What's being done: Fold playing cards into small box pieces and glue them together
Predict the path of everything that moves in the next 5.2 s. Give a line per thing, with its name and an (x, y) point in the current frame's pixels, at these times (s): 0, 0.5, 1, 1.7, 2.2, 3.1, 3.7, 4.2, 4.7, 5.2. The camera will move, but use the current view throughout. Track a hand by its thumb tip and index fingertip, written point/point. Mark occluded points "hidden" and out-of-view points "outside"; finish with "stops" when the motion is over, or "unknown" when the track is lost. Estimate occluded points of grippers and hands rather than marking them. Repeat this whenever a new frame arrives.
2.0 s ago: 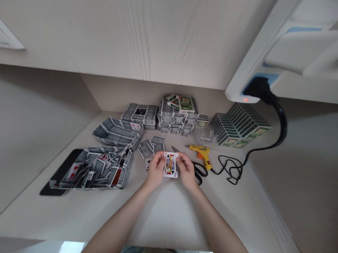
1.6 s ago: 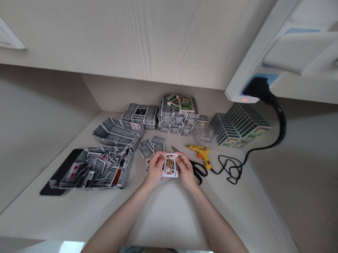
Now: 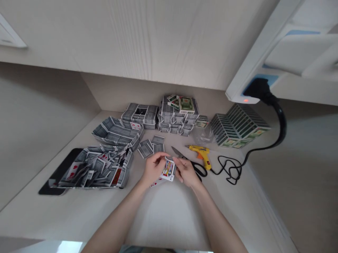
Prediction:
folded face playing card: (168, 169) (168, 165) (167, 166) (167, 165) (165, 168) (166, 165) (167, 157) (171, 162) (167, 158) (169, 160)
left hand: (165, 159)/(169, 157) (167, 156)/(171, 160) (168, 155)/(170, 159) (169, 160)/(169, 162) (165, 154)/(162, 166) (164, 155)/(164, 165) (170, 157)/(166, 152) (175, 162)/(171, 156) (163, 153)/(164, 153) (164, 155)/(167, 156)
right hand: (174, 159)/(175, 169) (174, 160)/(174, 169) (172, 163)/(166, 162) (172, 161)/(171, 171) (170, 162)/(169, 172) (172, 161)/(166, 167) (177, 157)/(173, 158) (178, 157)/(176, 155) (173, 160)/(174, 157) (174, 158)/(174, 157)

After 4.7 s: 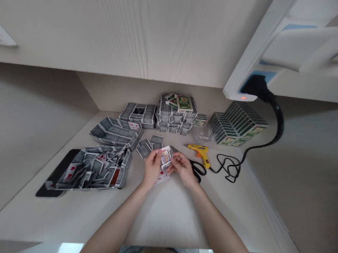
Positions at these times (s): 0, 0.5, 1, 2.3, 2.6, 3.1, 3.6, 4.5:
folded face playing card: (166, 157) (168, 160) (169, 163) (168, 169) (167, 169) (166, 164) stops
left hand: (162, 152)/(163, 153) (163, 155)/(167, 156) (165, 158)/(168, 157) (164, 162)/(167, 163) (163, 162)/(166, 165) (168, 156)/(170, 156) (167, 154)/(170, 158) (168, 159)/(169, 162)
right hand: (172, 159)/(173, 156) (173, 157)/(173, 157) (173, 158)/(173, 157) (174, 155)/(166, 163) (170, 158)/(166, 167) (170, 160)/(164, 161) (170, 162)/(165, 161) (171, 162)/(168, 169)

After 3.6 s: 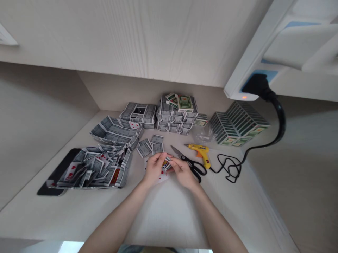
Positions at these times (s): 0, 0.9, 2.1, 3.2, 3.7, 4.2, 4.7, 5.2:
folded face playing card: (166, 164) (167, 164) (166, 164) (169, 160) (166, 162) (168, 165) (171, 162) (173, 162)
left hand: (167, 154)/(170, 158) (168, 159)/(169, 162) (166, 155)/(167, 161) (166, 156)/(167, 148) (162, 155)/(167, 151) (165, 158)/(172, 155) (159, 154)/(160, 151) (157, 152)/(156, 148)
right hand: (170, 162)/(165, 161) (171, 161)/(168, 169) (169, 163)/(167, 169) (172, 158)/(168, 156) (169, 164)/(168, 159) (169, 164)/(167, 156) (173, 157)/(169, 160) (178, 157)/(172, 156)

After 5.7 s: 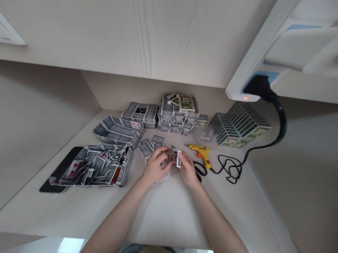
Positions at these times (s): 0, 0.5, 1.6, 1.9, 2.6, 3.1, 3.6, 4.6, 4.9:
folded face playing card: (176, 158) (173, 160) (173, 161) (173, 161) (172, 160) (172, 160) (173, 159) (173, 151) (172, 155)
left hand: (171, 162)/(168, 164) (170, 167)/(168, 167) (169, 168)/(168, 168) (168, 169)/(168, 168) (172, 167)/(171, 168) (173, 166)/(171, 168) (175, 168)/(172, 170) (169, 160)/(166, 144) (167, 162)/(171, 147)
right hand: (180, 155)/(177, 154) (176, 157)/(174, 154) (173, 157)/(171, 155) (172, 157)/(171, 155) (173, 156)/(174, 154) (173, 157)/(173, 154) (175, 156)/(174, 153) (176, 158)/(179, 146) (176, 156)/(177, 150)

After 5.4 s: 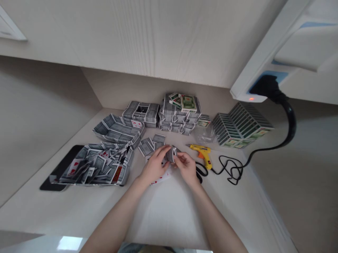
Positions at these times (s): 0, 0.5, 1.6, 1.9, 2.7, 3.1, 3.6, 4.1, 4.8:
folded face playing card: (172, 155) (172, 155) (173, 158) (171, 154) (172, 159) (172, 160) (168, 156) (146, 143) (146, 143)
clubs playing card: (150, 161) (150, 161) (150, 161) (150, 161) (150, 161) (150, 161) (155, 162) (159, 162) (167, 152)
left hand: (166, 162)/(172, 148) (168, 162)/(174, 150) (169, 163)/(176, 152) (168, 160)/(172, 147) (174, 167)/(176, 150) (171, 157)/(170, 161) (164, 152)/(163, 159) (151, 145)/(146, 139) (160, 148)/(160, 147)
right hand: (175, 157)/(176, 156) (175, 157)/(176, 158) (175, 157)/(178, 161) (177, 157)/(174, 153) (175, 157)/(176, 159) (176, 156)/(174, 162) (175, 156)/(172, 164) (159, 170)/(163, 153) (166, 162)/(176, 149)

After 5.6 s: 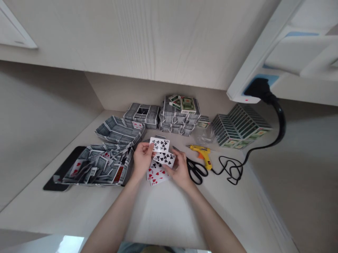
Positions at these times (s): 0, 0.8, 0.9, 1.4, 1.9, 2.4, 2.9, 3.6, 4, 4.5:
clubs playing card: (160, 145) (168, 150) (168, 151) (169, 155) (170, 155) (169, 156) (170, 157) (170, 157) (170, 157) (172, 157)
clubs playing card: (165, 159) (176, 154) (177, 154) (176, 154) (171, 156) (170, 157) (170, 158) stops
left hand: (154, 145)/(151, 146) (170, 155)/(171, 158) (170, 155)/(170, 161) (167, 153)/(167, 156) (166, 152)/(166, 156) (164, 153)/(163, 156) (164, 153)/(161, 154) (164, 153)/(162, 156) (164, 153)/(163, 155) (168, 157)/(169, 155)
right hand: (165, 166)/(172, 150) (173, 158)/(179, 149) (175, 158)/(178, 150) (175, 156)/(178, 153) (176, 156)/(175, 157) (174, 157)/(175, 156) (174, 158)/(176, 156) (174, 158)/(175, 156) (175, 157)/(176, 156) (176, 158)/(178, 157)

